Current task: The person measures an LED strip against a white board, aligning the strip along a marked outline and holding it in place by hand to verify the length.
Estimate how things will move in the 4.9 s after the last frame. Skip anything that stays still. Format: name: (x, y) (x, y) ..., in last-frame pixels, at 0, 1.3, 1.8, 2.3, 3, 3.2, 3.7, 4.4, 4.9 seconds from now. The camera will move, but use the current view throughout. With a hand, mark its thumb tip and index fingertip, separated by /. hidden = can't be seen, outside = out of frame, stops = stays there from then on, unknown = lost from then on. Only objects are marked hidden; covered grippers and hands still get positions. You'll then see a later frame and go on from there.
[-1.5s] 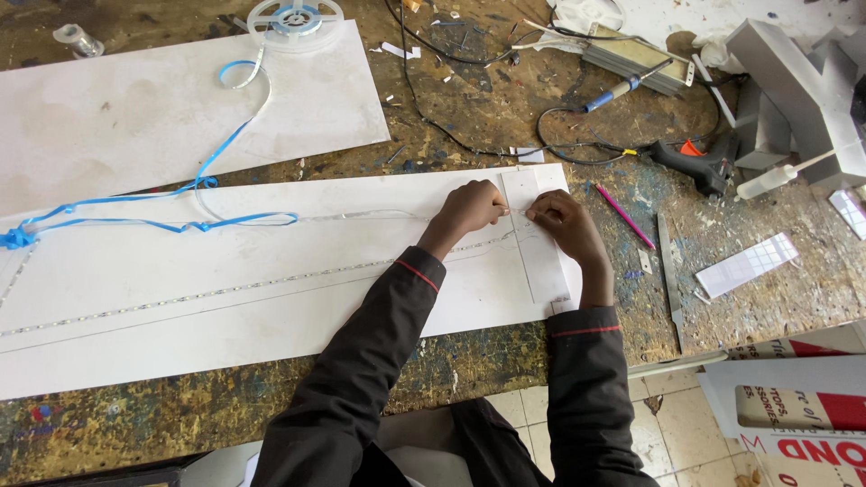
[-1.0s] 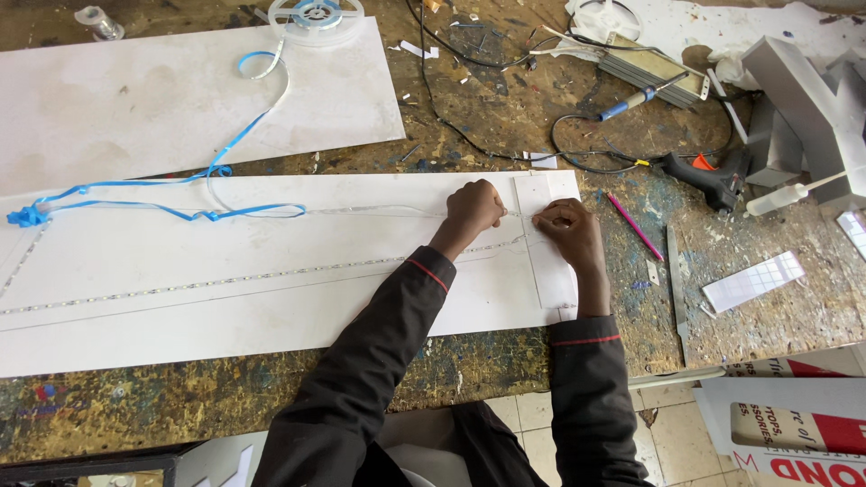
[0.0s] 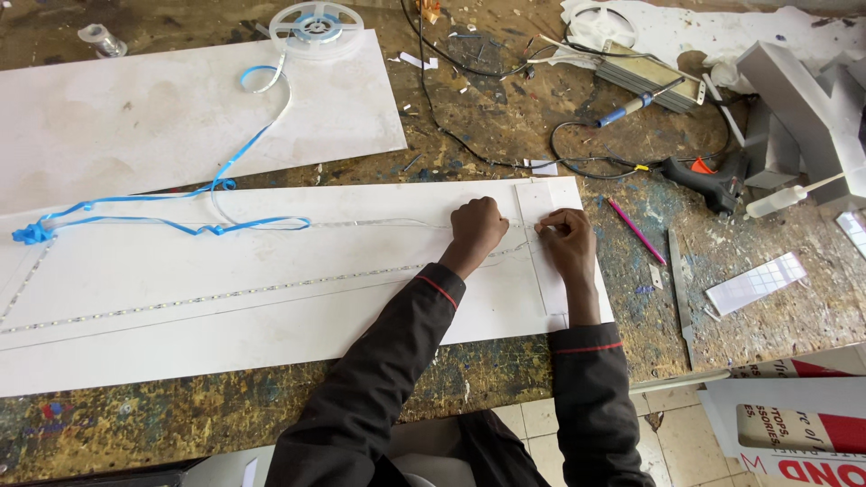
white LED strip: (403, 222) (393, 240) (387, 240) (381, 247) (388, 232) (384, 252) stops
left hand: (502, 219)/(492, 224) (484, 226)/(479, 236) (476, 232)/(469, 240) (476, 225)/(465, 233) (492, 215)/(488, 222) (471, 215)/(469, 226) (473, 216)/(469, 224) (478, 231)/(474, 246) (482, 234)/(476, 250)
right hand: (539, 228)/(543, 222) (500, 244)/(526, 227) (500, 241)/(510, 225) (501, 240)/(510, 228) (500, 241)/(516, 221) (496, 244)/(515, 222) (489, 247)/(511, 220) (484, 247)/(502, 220) (478, 251)/(490, 224)

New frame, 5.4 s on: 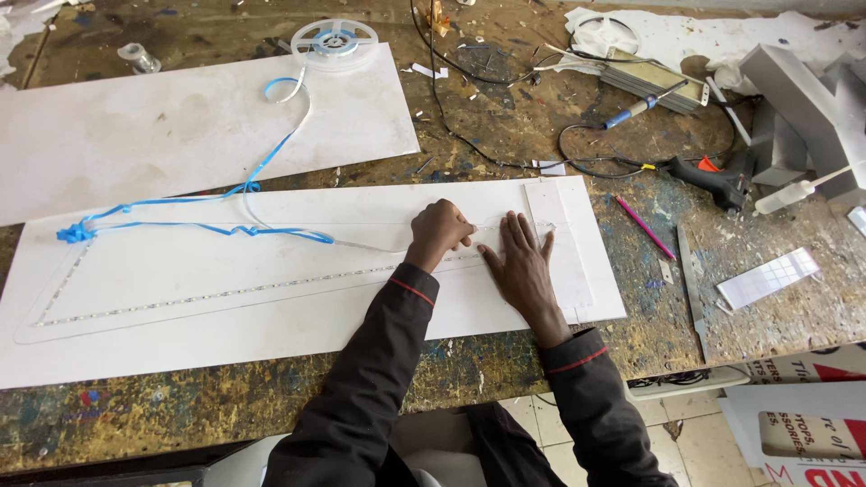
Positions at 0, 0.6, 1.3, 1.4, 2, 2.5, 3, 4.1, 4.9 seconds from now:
white LED strip: (390, 250) (388, 250) (382, 248) (381, 245) (446, 229) (426, 232) (420, 234) (416, 236) (406, 233)
left hand: (469, 230)/(468, 236) (472, 238)/(468, 243) (462, 233)/(462, 234) (455, 231)/(456, 232) (441, 230)/(442, 230) (415, 228)/(411, 230) (406, 232)/(403, 233) (399, 233)/(393, 232) (394, 231)/(385, 234)
right hand: (476, 244)/(500, 221) (467, 251)/(491, 223) (461, 256)/(484, 225) (462, 257)/(483, 225) (445, 264)/(476, 228) (432, 261)/(471, 229) (414, 268)/(447, 234) (507, 238)/(546, 224) (497, 268)/(533, 237)

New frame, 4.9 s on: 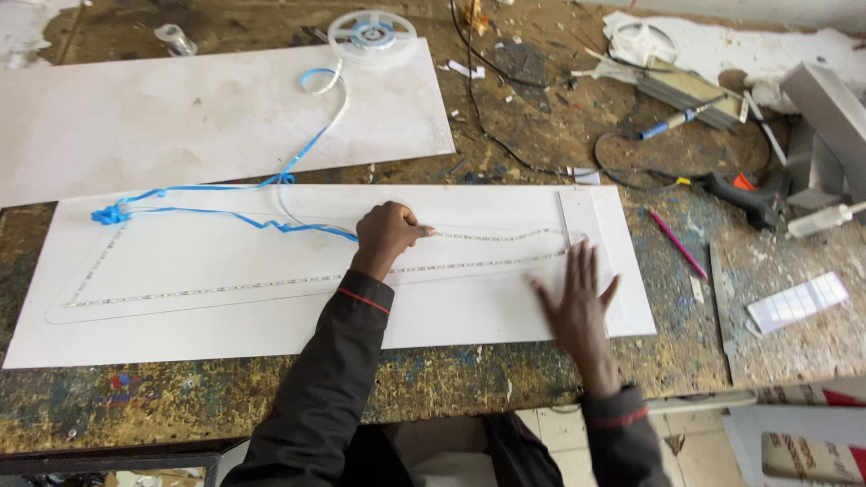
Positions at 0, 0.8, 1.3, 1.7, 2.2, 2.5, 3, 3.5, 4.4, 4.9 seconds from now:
white LED strip: (440, 234) (423, 230) (421, 229) (467, 244) (463, 246) (445, 251) (450, 251) (457, 258) (435, 256) (432, 255)
white board with marked outline: (337, 269) (369, 273) (355, 270) (405, 293) (413, 293) stops
clear plastic reel: (372, 35) (372, 35) (372, 35) (372, 35) (372, 35) (372, 35) (372, 35) (372, 35) (372, 35) (369, 59)
blue backing tape: (216, 211) (216, 211) (216, 211) (216, 211) (216, 211) (216, 211) (216, 211) (216, 211) (211, 260) (199, 251)
left hand: (428, 231)/(418, 233) (410, 224)/(405, 203) (413, 226)/(379, 193) (463, 246)/(409, 193) (449, 244)/(446, 238) (414, 254)/(419, 255) (416, 248)/(420, 257) (407, 262)/(412, 262) (313, 264)/(314, 265) (274, 266)/(278, 265)
right hand: (532, 277)/(568, 248) (382, 352)/(378, 315) (408, 355)/(399, 315) (477, 370)/(470, 331) (450, 271)/(476, 240) (457, 265)/(475, 241) (534, 242)/(551, 222) stops

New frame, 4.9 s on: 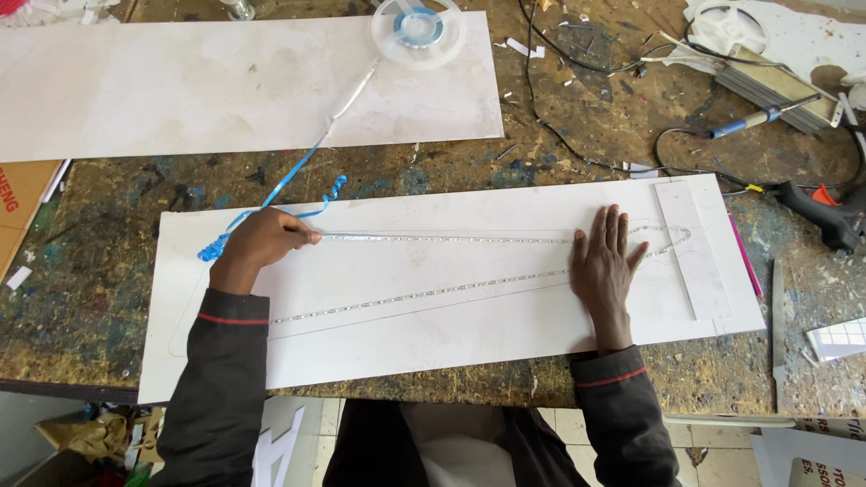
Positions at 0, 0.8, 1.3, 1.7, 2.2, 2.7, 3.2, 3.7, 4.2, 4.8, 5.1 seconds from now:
white LED strip: (467, 239) (448, 240) (450, 241) (446, 240) (445, 240) (408, 241) (388, 240) (383, 238) (383, 241) (379, 239) (378, 247)
clear plastic reel: (418, 28) (408, 36) (408, 36) (408, 36) (408, 36) (408, 36) (416, 36) (390, 63) (389, 63) (381, 63) (381, 63)
blue backing tape: (244, 216) (240, 222) (240, 221) (237, 223) (238, 221) (242, 221) (258, 198) (248, 199) (105, 249) (110, 251) (188, 219)
left hand: (312, 237)/(315, 237) (310, 240)/(310, 245) (306, 245)/(308, 249) (308, 240)/(308, 246) (308, 239)/(308, 247) (309, 241)/(310, 247) (288, 234)/(280, 234) (177, 161)/(176, 147) outside (233, 221)/(242, 193) (182, 189)/(196, 181)
right hand: (580, 228)/(601, 209) (577, 227)/(599, 208) (578, 228)/(600, 209) (541, 238)/(585, 223) (516, 244)/(567, 226) (375, 284)/(414, 237) (362, 302)/(398, 242) stops

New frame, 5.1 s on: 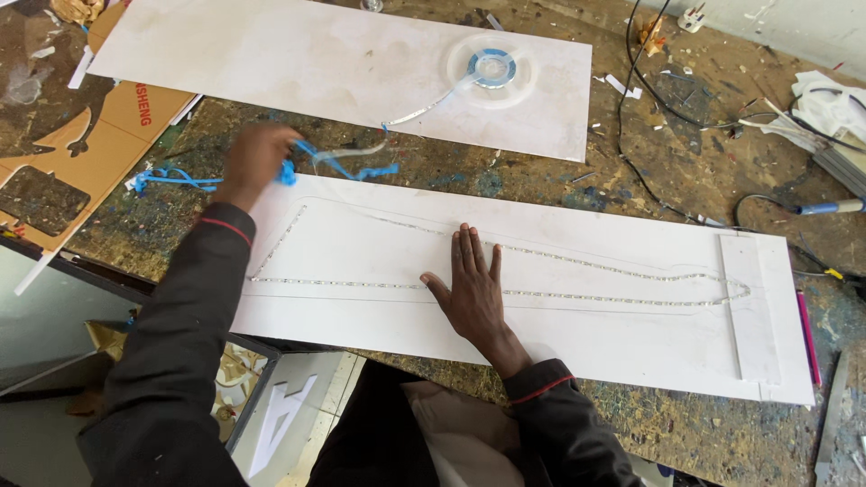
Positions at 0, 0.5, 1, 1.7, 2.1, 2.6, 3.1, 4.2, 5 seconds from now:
white LED strip: (441, 233) (441, 235) (437, 232) (438, 230) (438, 233) (436, 234) (437, 236) (441, 235) (423, 228)
clear plastic reel: (491, 69) (372, 119) stops
blue backing tape: (284, 168) (187, 156) (176, 160) stops
left hand: (283, 143)/(296, 138) (154, 158)/(154, 146) (344, 215)/(344, 212) (317, 185)/(323, 189) (310, 191)/(317, 188) (297, 202)/(301, 198) stops
right hand: (420, 276)/(455, 237) (422, 279)/(456, 234) (419, 276)/(453, 236) (420, 276)/(453, 236) (420, 275)/(453, 236) (420, 276)/(453, 236) (419, 276)/(453, 237) (420, 276)/(455, 238) (402, 278)/(429, 238)

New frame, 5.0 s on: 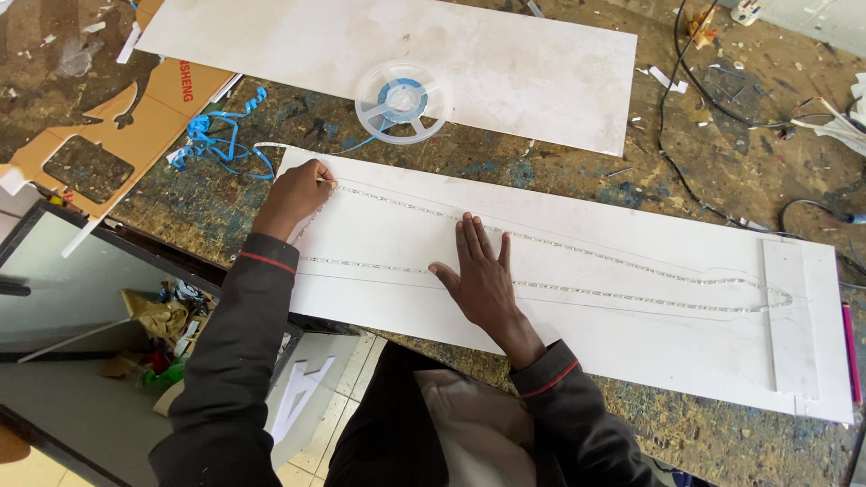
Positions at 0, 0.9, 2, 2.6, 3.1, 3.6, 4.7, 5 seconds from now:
white LED strip: (451, 215) (456, 218) (439, 214) (440, 215) (445, 217) (486, 230) (459, 224) (460, 224)
left hand: (332, 186)/(331, 183) (315, 179)/(318, 178) (321, 192)/(321, 195) (321, 209)/(324, 204) (329, 238)/(330, 223) (334, 252)/(334, 232) (345, 240)/(343, 243) (344, 243)/(341, 244)
right hand: (428, 264)/(457, 225) (408, 266)/(435, 228) (337, 183)/(335, 181) (335, 184)/(334, 183) (336, 192)/(338, 192) (341, 193)/(341, 194) (336, 189)/(335, 187) (335, 190)/(334, 187)

